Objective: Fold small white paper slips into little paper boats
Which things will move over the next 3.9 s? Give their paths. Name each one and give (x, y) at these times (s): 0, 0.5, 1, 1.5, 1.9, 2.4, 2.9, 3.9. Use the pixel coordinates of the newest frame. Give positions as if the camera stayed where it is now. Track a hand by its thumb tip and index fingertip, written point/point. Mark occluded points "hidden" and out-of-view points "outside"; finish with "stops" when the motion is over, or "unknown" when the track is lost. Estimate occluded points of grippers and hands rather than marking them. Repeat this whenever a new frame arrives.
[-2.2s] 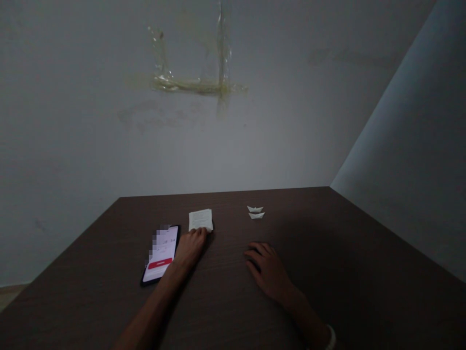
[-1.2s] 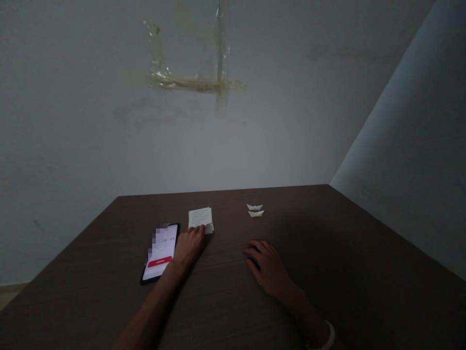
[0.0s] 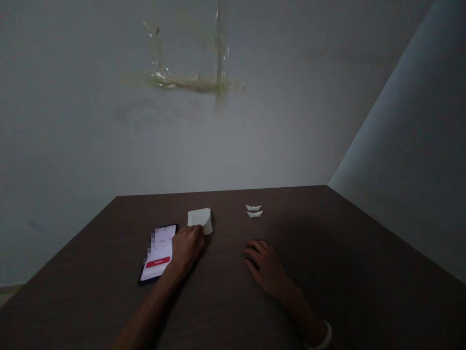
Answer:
small white printed paper slip: (199, 221) (224, 253) (236, 266) (235, 269) stops
left hand: (199, 232)/(199, 234) (225, 276)/(226, 278) (236, 290)/(237, 291) (225, 273)/(230, 256) stops

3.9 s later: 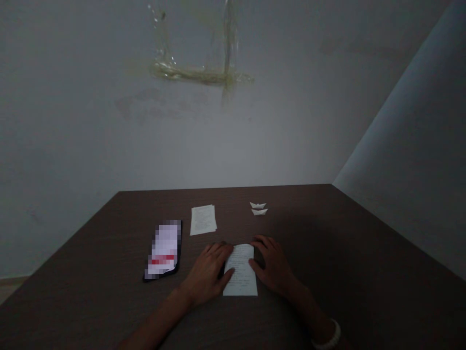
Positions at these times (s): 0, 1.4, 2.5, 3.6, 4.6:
left hand: (232, 270)/(236, 251) (231, 270)/(235, 247) (237, 287)/(239, 247) (236, 285)/(245, 267) (238, 292)/(246, 274)
right hand: (253, 260)/(251, 246) (254, 260)/(249, 243) (252, 257)/(250, 256) (250, 259)/(248, 263) (249, 265)/(246, 263)

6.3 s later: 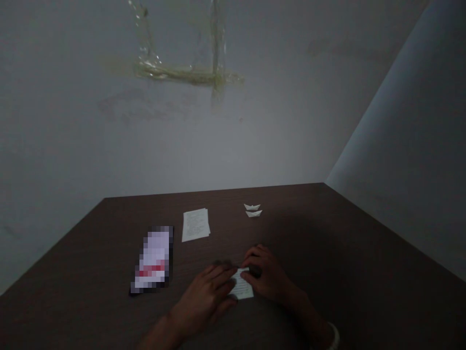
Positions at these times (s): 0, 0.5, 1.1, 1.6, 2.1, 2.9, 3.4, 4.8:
small white printed paper slip: (240, 284) (240, 284) (237, 284) (236, 284) (236, 286) (234, 268) (234, 264) (234, 269)
left hand: (235, 300)/(239, 286) (234, 299)/(238, 287) (226, 297)/(235, 287) (227, 299)/(233, 283) (227, 291)/(232, 275) (216, 284)/(227, 277) (222, 264)/(223, 267) (222, 264)/(222, 270)
right hand: (244, 275)/(242, 270) (244, 276)/(243, 270) (244, 275)/(243, 269) (245, 276)/(242, 270) (244, 276)/(244, 271) (246, 254)/(243, 250) (240, 261)/(244, 246) (238, 266)/(239, 251)

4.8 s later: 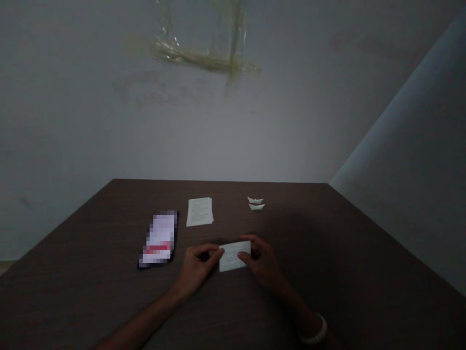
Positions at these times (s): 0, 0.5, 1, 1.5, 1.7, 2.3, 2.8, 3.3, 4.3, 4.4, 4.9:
small white printed paper slip: (234, 256) (235, 257) (235, 257) (235, 258) (236, 259) (238, 260) (241, 258) (240, 261) (242, 271) (242, 275) (240, 277)
left hand: (224, 250)/(223, 256) (225, 250)/(223, 256) (225, 250)/(223, 256) (227, 251)/(224, 257) (227, 251)/(224, 256) (224, 257)/(229, 245) (227, 258)/(228, 261) (233, 256)/(232, 256) (231, 258)/(231, 267) stops
right hand: (238, 254)/(240, 240) (240, 255)/(238, 242) (242, 255)/(236, 241) (240, 254)/(239, 237) (241, 254)/(239, 238) (242, 252)/(241, 235) (249, 244)/(248, 234) (240, 251)/(239, 245) (238, 254)/(239, 258) (237, 257)/(239, 260) (239, 257)/(244, 262)

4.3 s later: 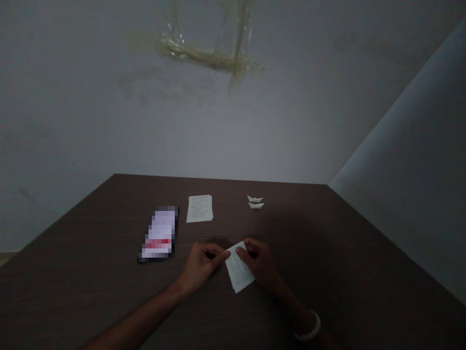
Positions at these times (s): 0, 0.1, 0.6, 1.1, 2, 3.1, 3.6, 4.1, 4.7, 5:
small white printed paper slip: (240, 266) (240, 270) (239, 272) (238, 276) (235, 272) (235, 267) stops
left hand: (231, 253)/(230, 262) (231, 254)/(231, 263) (232, 255)/(231, 265) (231, 259)/(230, 268) (230, 255)/(228, 263) (228, 251)/(226, 262) (227, 248)/(226, 256) (227, 250)/(228, 251) stops
right hand: (237, 250)/(238, 254) (236, 252)/(238, 255) (238, 253)/(243, 258) (236, 260)/(236, 262) (238, 251)/(240, 255) (240, 246)/(241, 253) stops

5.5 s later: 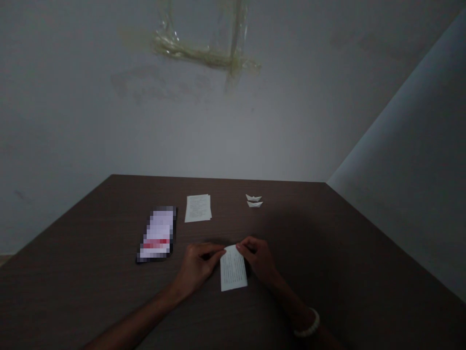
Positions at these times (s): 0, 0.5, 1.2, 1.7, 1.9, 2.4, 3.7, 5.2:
right hand: (237, 245)/(240, 254) (237, 246)/(237, 254) (237, 249)/(237, 259) (236, 248)/(236, 257) (237, 247)/(235, 256) (236, 251)/(235, 259) (234, 258)/(232, 264) (242, 253)/(242, 254)

